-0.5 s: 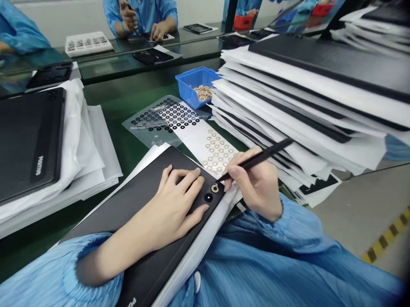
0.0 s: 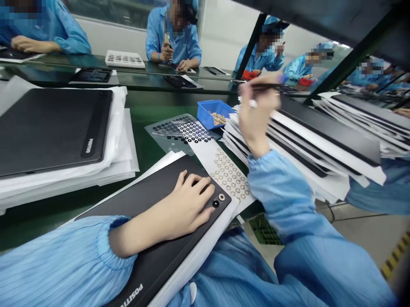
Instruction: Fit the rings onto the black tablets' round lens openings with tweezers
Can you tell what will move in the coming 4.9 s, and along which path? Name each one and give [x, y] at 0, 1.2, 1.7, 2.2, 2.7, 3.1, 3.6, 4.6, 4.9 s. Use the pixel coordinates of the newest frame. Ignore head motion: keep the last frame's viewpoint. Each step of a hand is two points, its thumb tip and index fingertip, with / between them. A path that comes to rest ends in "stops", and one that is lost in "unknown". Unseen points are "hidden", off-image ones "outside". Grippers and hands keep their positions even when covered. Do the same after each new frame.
black tweezers: [263, 86] [258, 188] [252, 184] [254, 182] [248, 179] [266, 142] [230, 79] [183, 140] [184, 143]
left hand: [213, 208]/[213, 194] [213, 206]/[212, 195] [214, 205]/[213, 196] [213, 205]/[213, 194] [213, 204]/[214, 194] [213, 206]/[213, 195] [214, 206]/[214, 193] [166, 151]/[159, 156] [166, 149]/[158, 152]
right hand: [241, 92]/[242, 96] [238, 185]/[242, 191] [234, 179]/[240, 189] [232, 180]/[238, 189] [230, 176]/[235, 185] [242, 140]/[247, 149] [221, 83]/[220, 80] [184, 146]/[185, 144] [183, 149]/[185, 146]

